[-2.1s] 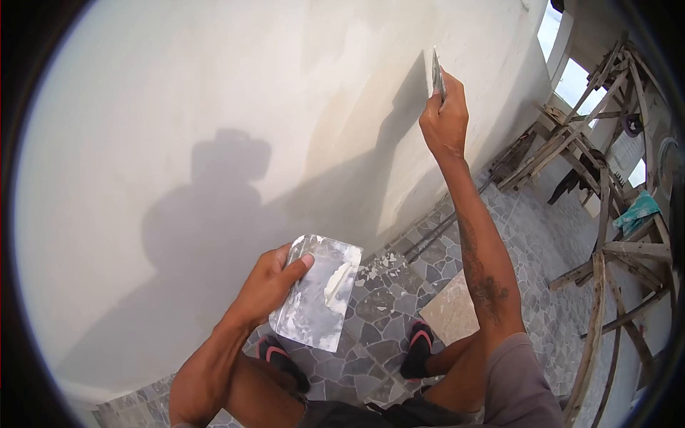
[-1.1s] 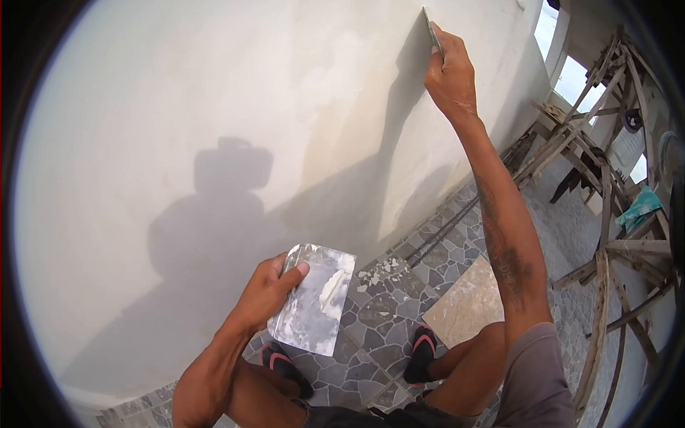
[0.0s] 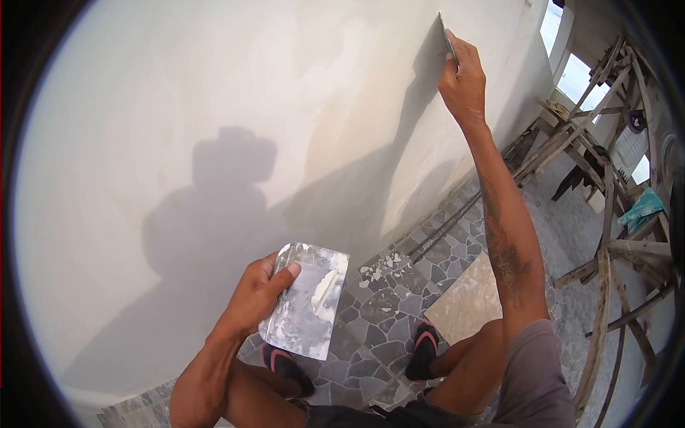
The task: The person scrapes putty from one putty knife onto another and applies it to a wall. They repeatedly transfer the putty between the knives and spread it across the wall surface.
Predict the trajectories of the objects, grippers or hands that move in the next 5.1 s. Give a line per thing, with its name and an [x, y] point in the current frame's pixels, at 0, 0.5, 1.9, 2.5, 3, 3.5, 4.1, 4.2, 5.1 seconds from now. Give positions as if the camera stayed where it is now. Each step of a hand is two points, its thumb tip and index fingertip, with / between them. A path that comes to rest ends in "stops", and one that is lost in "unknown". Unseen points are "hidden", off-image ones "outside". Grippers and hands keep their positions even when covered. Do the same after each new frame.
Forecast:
metal putty knife blade: [306, 300] [311, 299] [306, 297] [306, 297] [301, 295] [300, 285] [296, 285] [292, 284] [310, 252]
metal putty knife blade: [447, 43] [372, 154] [431, 76] [385, 100] [340, 219] [374, 270] [340, 280] [357, 266] [350, 297]
left hand: [298, 265]/[306, 264] [304, 264]/[311, 264] [297, 262]/[305, 262] [294, 263]/[301, 262] [289, 261]/[296, 259] [283, 254]/[297, 257] [283, 251]/[296, 253] [278, 251]/[293, 254] [300, 256]/[291, 247]
right hand: [451, 61]/[446, 33] [378, 174]/[368, 141] [434, 99]/[428, 62] [398, 124]/[385, 87] [350, 236]/[334, 211] [362, 285]/[363, 254] [346, 297]/[328, 284] [367, 279]/[345, 264] [357, 295]/[353, 286]

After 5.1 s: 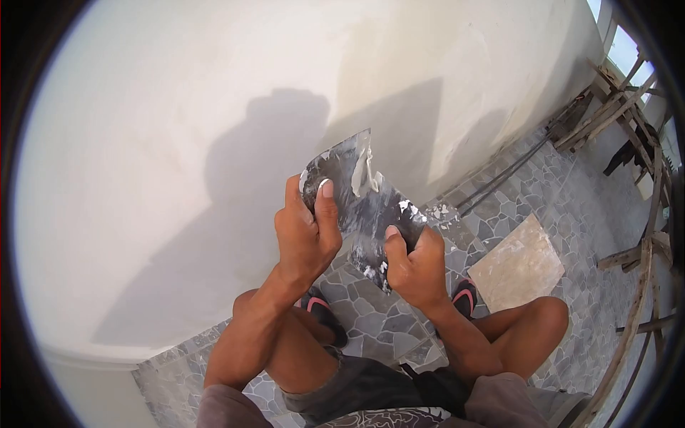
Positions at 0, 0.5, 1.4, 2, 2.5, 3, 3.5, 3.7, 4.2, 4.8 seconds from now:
metal putty knife blade: [339, 182] [352, 191] [357, 199] [364, 217] [336, 229] [321, 223] [321, 236] [318, 240] [317, 244] [313, 241]
metal putty knife blade: [383, 235] [385, 227] [386, 227] [422, 204] [389, 216] [407, 204] [386, 223] [384, 225] [388, 232] [407, 123]
left hand: [327, 185]/[318, 176] [346, 206]/[336, 187] [350, 218]/[346, 198] [357, 228]/[350, 224] [331, 198]/[341, 212] [311, 193]/[322, 202] [322, 203]/[329, 208] [322, 206]/[330, 210] [319, 210]/[326, 216] [313, 208]/[316, 215]
right hand: [390, 234]/[387, 223] [391, 223]/[386, 222] [390, 223]/[384, 224] [444, 191]/[434, 188] [405, 240]/[385, 208] [423, 218]/[398, 197] [400, 244]/[370, 234] [396, 248]/[366, 240] [410, 251]/[375, 244] [413, 140]/[405, 110]

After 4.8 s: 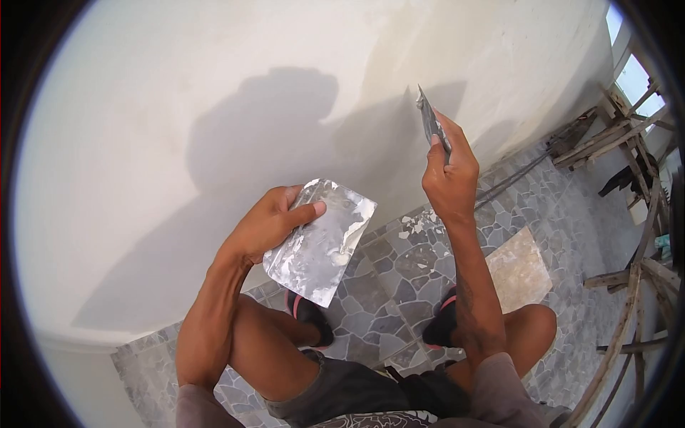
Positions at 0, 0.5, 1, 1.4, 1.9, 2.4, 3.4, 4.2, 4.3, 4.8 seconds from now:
metal putty knife blade: [320, 241] [305, 250] [312, 252] [312, 251] [309, 253] [324, 234] [368, 211] [349, 222] [348, 222] [367, 191]
metal putty knife blade: [432, 126] [402, 118] [417, 150] [385, 131] [416, 103] [392, 161] [431, 210] [448, 232] [443, 233] [417, 250]
left hand: [324, 205]/[324, 213] [310, 217]/[315, 219] [315, 219]/[318, 222] [315, 219]/[319, 223] [312, 219]/[318, 222] [325, 200]/[328, 207] [374, 178]/[383, 192] [353, 188]/[354, 194] [353, 188]/[353, 191] [360, 171]/[354, 158]
right hand: [436, 144]/[433, 112] [399, 143]/[402, 103] [414, 151]/[419, 127] [384, 145]/[386, 110] [414, 121]/[412, 84] [399, 177]/[391, 145] [421, 242]/[414, 216] [460, 256]/[434, 230] [455, 252]/[430, 226] [423, 243]/[421, 214]

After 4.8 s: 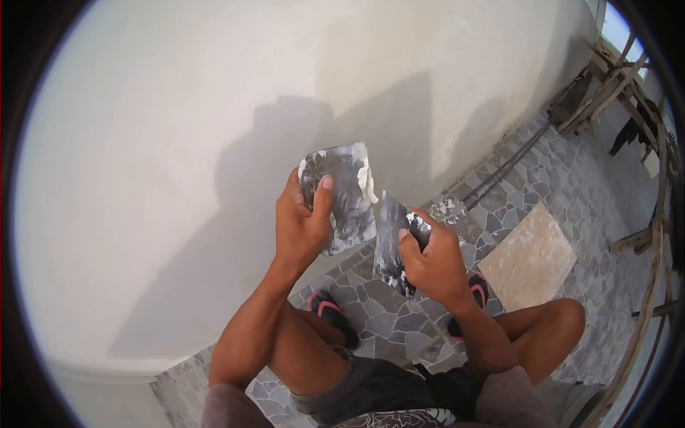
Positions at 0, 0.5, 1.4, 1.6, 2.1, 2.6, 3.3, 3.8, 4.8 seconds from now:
metal putty knife blade: [340, 197] [364, 189] [374, 204] [377, 203] [373, 206] [365, 226] [376, 231] [375, 225] [376, 225]
metal putty knife blade: [401, 244] [395, 233] [401, 225] [401, 226] [402, 227] [412, 212] hidden hidden hidden
left hand: [328, 180]/[325, 169] [358, 198]/[350, 194] [370, 215]/[363, 203] [373, 218]/[365, 204] [369, 225]/[361, 208] [367, 233]/[360, 233] [375, 205]/[371, 212] [381, 201]/[374, 207] [379, 200]/[374, 206]
right hand: [405, 237]/[402, 209] [406, 221]/[402, 200] [410, 213]/[403, 196] [411, 212]/[402, 197] [410, 211]/[402, 201] [428, 195]/[422, 188] unknown

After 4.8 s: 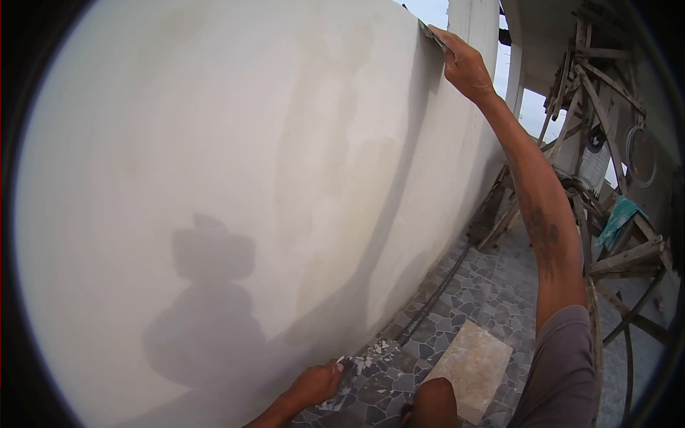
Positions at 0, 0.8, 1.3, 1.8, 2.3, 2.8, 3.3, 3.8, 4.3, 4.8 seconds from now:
metal putty knife blade: [339, 383] [335, 378] [340, 382] [365, 377] [368, 377] [374, 377] [383, 376] [344, 369] [335, 373] [335, 375]
metal putty knife blade: [436, 39] [433, 35] [430, 41] [426, 68] [419, 96] [410, 130] [402, 163] [445, 59] [434, 41] [441, 59]
left hand: [341, 368]/[334, 370] [335, 363]/[328, 366] [336, 377]/[327, 378] [353, 391]/[348, 386] [356, 390]/[349, 385] [369, 386]/[359, 384] [376, 384]/[365, 384] [346, 357]/[337, 358] [335, 359]/[328, 361] [334, 360]/[328, 362]
right hand: [445, 46]/[430, 28] [446, 50]/[431, 27] [441, 56]/[426, 34] [436, 83]/[420, 58] [427, 112]/[413, 84] [416, 143]/[405, 116] [405, 183]/[393, 154] [448, 68]/[441, 46] [435, 45]/[432, 30] [438, 46]/[436, 36]

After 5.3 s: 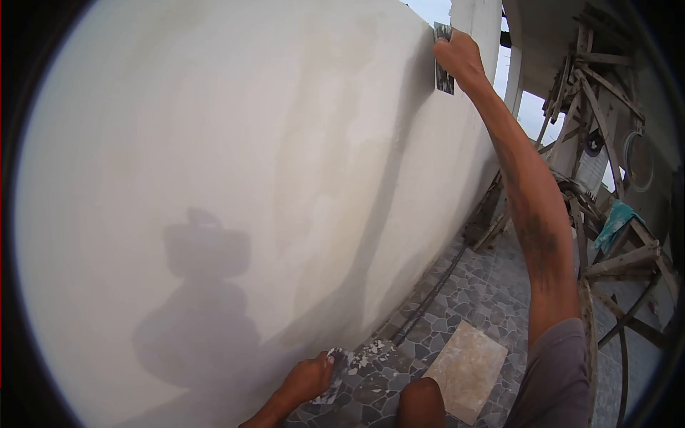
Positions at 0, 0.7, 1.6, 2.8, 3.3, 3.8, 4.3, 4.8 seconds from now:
metal putty knife blade: [443, 58] [441, 36] [420, 109] [392, 141] [413, 163] [424, 108] [427, 157] [418, 112]
left hand: [333, 361]/[324, 362] [333, 364]/[325, 364] [346, 365]/[336, 368] [343, 358]/[335, 361] [345, 360]/[337, 361] [336, 361]/[329, 362] [340, 359]/[332, 361] [334, 362]/[327, 363]
right hand: [443, 43]/[442, 37] [442, 44]/[443, 28] [431, 125]/[414, 98] [393, 162]/[396, 140] [420, 153]/[418, 153] [434, 124]/[421, 100] [433, 167]/[421, 145] [422, 128]/[414, 103]

